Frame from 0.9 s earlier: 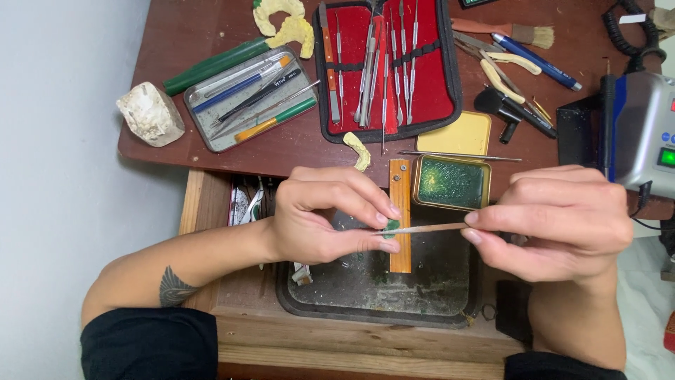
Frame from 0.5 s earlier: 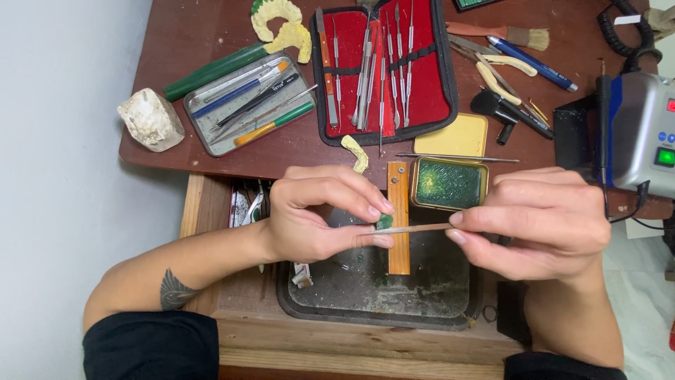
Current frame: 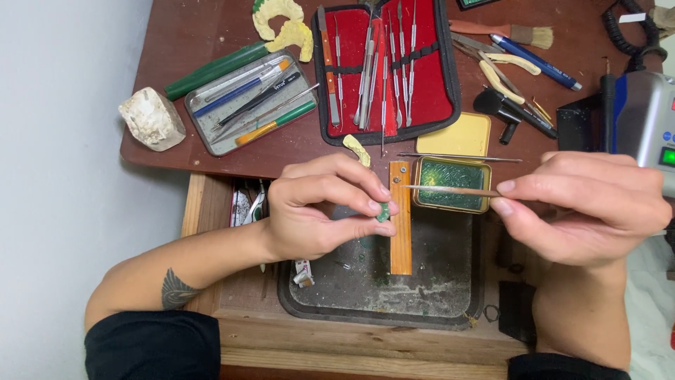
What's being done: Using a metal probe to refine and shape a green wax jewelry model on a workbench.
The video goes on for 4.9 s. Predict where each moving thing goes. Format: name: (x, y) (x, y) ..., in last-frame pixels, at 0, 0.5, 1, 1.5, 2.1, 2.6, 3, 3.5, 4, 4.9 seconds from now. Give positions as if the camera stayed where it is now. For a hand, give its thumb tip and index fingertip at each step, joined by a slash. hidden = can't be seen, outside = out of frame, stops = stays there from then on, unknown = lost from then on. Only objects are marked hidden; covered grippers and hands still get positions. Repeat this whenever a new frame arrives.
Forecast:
slim pointed metal file: (454, 190) (447, 191) (436, 206) (444, 203) (437, 210) (426, 214) (418, 216) (419, 213) (419, 213) (439, 218)
left hand: (392, 232)/(373, 213) (391, 218)/(373, 197) (392, 230)/(374, 210) (391, 230)/(370, 199) (395, 229)/(375, 198) (393, 239)/(377, 205) (394, 245)/(376, 206) (394, 240)/(373, 207) (394, 240)/(372, 207) (385, 232)/(379, 214)
right hand: (494, 190)/(510, 182) (489, 192)/(504, 187) (474, 206)/(489, 200) (483, 197)/(495, 194) (473, 206)/(483, 201) (465, 210)/(477, 204) (451, 216)/(467, 208) (453, 214)/(464, 209) (458, 213)/(470, 207) (477, 214)/(492, 204)

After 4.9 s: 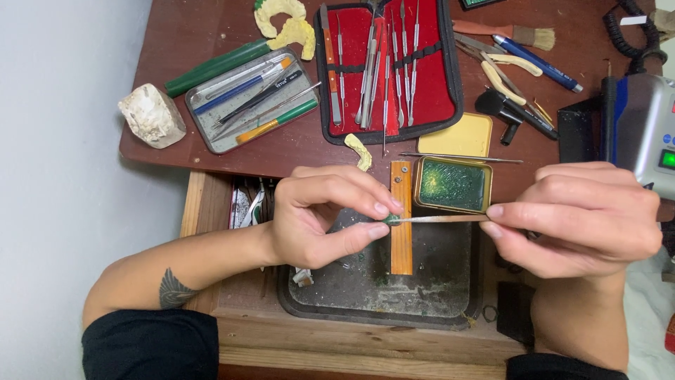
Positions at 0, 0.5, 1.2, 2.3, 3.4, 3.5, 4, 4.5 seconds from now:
small green wax model: (391, 220) (381, 222) (386, 227) (383, 223) (377, 221) (380, 226) (387, 224) (391, 227)
slim pointed metal file: (441, 218) (433, 227) (423, 224) (420, 222) (418, 221) (424, 226) (437, 221) (429, 222)
left hand: (387, 232)/(382, 214) (395, 236)/(380, 201) (400, 240)/(387, 198) (396, 243)/(380, 200) (392, 241)/(374, 208) (392, 247)/(378, 215) (391, 241)/(378, 225) (397, 249)/(383, 224)
right hand: (479, 214)/(494, 205) (468, 221)/(481, 213) (456, 220)/(470, 213) (449, 219)/(461, 210) (445, 217)/(457, 210) (454, 216)/(464, 210) (472, 213)/(482, 203) (461, 212)/(473, 204)

